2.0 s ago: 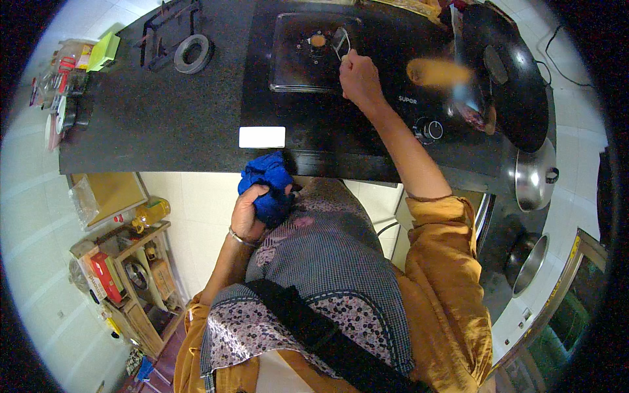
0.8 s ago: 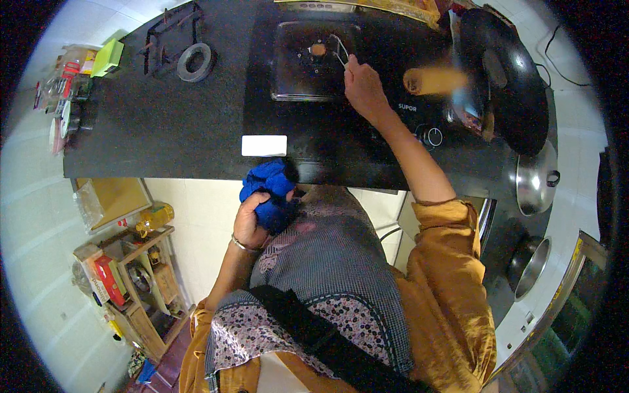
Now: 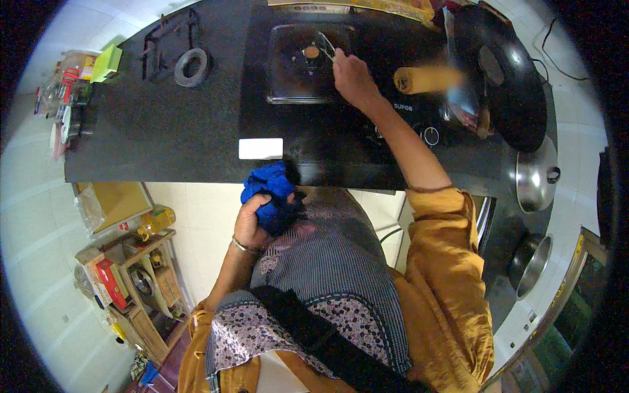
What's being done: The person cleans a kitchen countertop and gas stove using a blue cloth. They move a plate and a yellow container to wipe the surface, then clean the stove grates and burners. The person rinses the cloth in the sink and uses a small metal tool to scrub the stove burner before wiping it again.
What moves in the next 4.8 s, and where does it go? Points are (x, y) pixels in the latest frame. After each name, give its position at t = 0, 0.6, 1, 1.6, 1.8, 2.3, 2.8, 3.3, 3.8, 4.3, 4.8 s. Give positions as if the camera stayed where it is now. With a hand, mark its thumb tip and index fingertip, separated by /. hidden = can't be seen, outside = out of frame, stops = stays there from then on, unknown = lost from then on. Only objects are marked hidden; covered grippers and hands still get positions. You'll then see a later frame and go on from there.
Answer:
blue cloth: (272, 195) (258, 201) (208, 183) (165, 189) (171, 183) (161, 160) (184, 152) (261, 114) (266, 108) (253, 118) (232, 113)
metal scraper with wooden handle: (329, 50) (322, 50) (293, 79) (172, 176) (171, 177) (169, 153) (161, 208) (166, 219) (176, 217) (172, 214) (153, 197)
left hand: (268, 196)/(278, 180) (255, 205)/(264, 186) (205, 190)/(212, 160) (163, 174)/(157, 160) (164, 167)/(163, 158) (167, 177)/(178, 152) (168, 198)/(176, 192) (173, 209)/(180, 201) (182, 207)/(191, 198) (177, 204)/(188, 195) (159, 188)/(169, 178)
right hand: (335, 64)/(337, 55) (326, 63)/(329, 56) (294, 98)/(295, 91) (193, 203)/(182, 177) (194, 207)/(185, 183) (187, 188)/(174, 157) (196, 155)/(194, 144) (271, 105)/(285, 85) (274, 85)/(283, 66) (268, 92)/(272, 75) (245, 96)/(246, 76)

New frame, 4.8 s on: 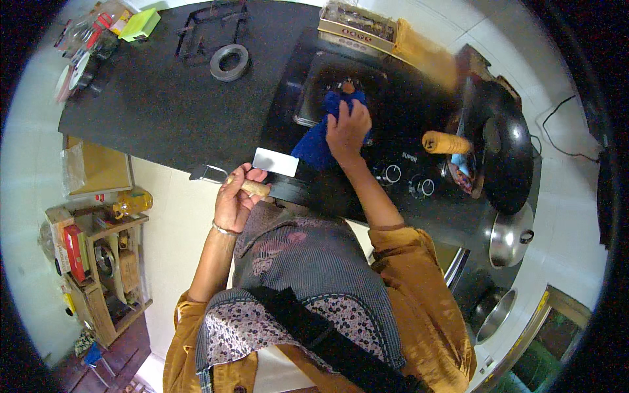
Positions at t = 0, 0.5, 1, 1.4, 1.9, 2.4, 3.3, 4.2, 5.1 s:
blue cloth: (324, 130) (353, 109) (351, 117) (384, 128) (385, 119) (372, 103) (392, 126) (387, 99) (360, 117)
metal scraper with wooden handle: (226, 180) (247, 146) (254, 145) (255, 147) (257, 146) (255, 147) (255, 146) (263, 146) (266, 150)
left hand: (237, 173)/(249, 167) (263, 143)/(274, 144) (268, 142)/(277, 144) (269, 146)/(278, 149) (272, 145)/(280, 149) (268, 144)/(278, 148) (270, 142)/(279, 147) (278, 143)/(287, 148) (281, 148)/(290, 152)
right hand: (331, 120)/(340, 105) (342, 109)/(348, 96) (358, 119)/(362, 106) (395, 121)/(400, 103) (393, 103)/(389, 86) (375, 86)/(367, 70) (409, 123)/(404, 105) (387, 83)/(391, 70) (356, 131)/(363, 117)

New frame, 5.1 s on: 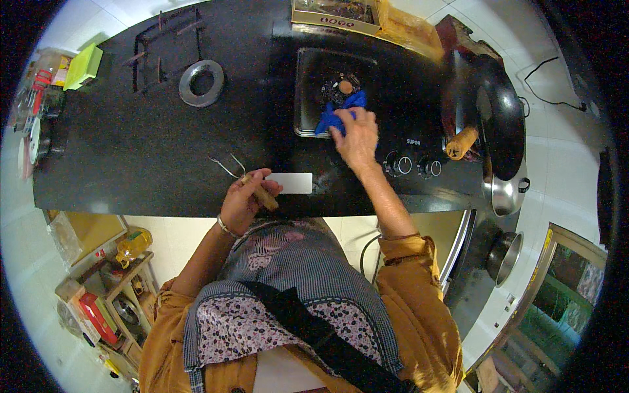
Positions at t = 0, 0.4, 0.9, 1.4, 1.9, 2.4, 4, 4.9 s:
blue cloth: (337, 115) (387, 109) (365, 87) (351, 77) (331, 58) (340, 44) (301, 66) (315, 101)
metal scraper with wooden handle: (242, 177) (235, 179) (233, 185) (223, 159) (185, 140) (185, 144) (189, 139) (198, 132)
left hand: (258, 172)/(268, 171) (250, 174)/(260, 171) (248, 180)/(257, 177) (240, 156)/(243, 158) (200, 141)/(202, 143) (200, 142)/(203, 144) (205, 140)/(209, 142) (213, 132)/(217, 135)
right hand: (334, 128)/(339, 111) (383, 96)/(387, 88) (367, 79)/(363, 70) (353, 73)/(348, 65) (339, 46)/(343, 34) (343, 40)/(351, 30) (309, 84)/(302, 63) (319, 112)/(326, 98)

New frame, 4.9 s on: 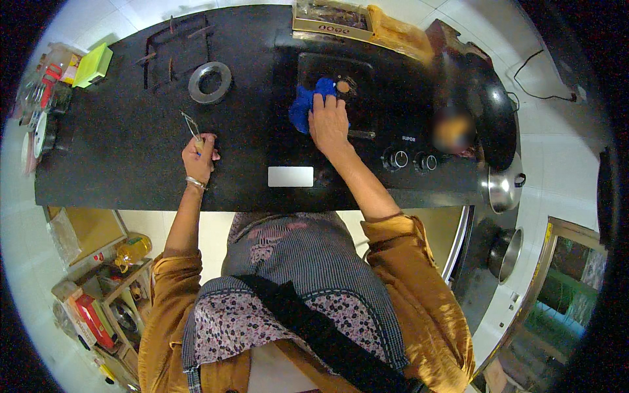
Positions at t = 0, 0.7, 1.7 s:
blue cloth: (308, 102) (352, 100) (363, 77)
right hand: (312, 113)/(318, 98) (351, 109)/(354, 99) (358, 89)/(363, 73)

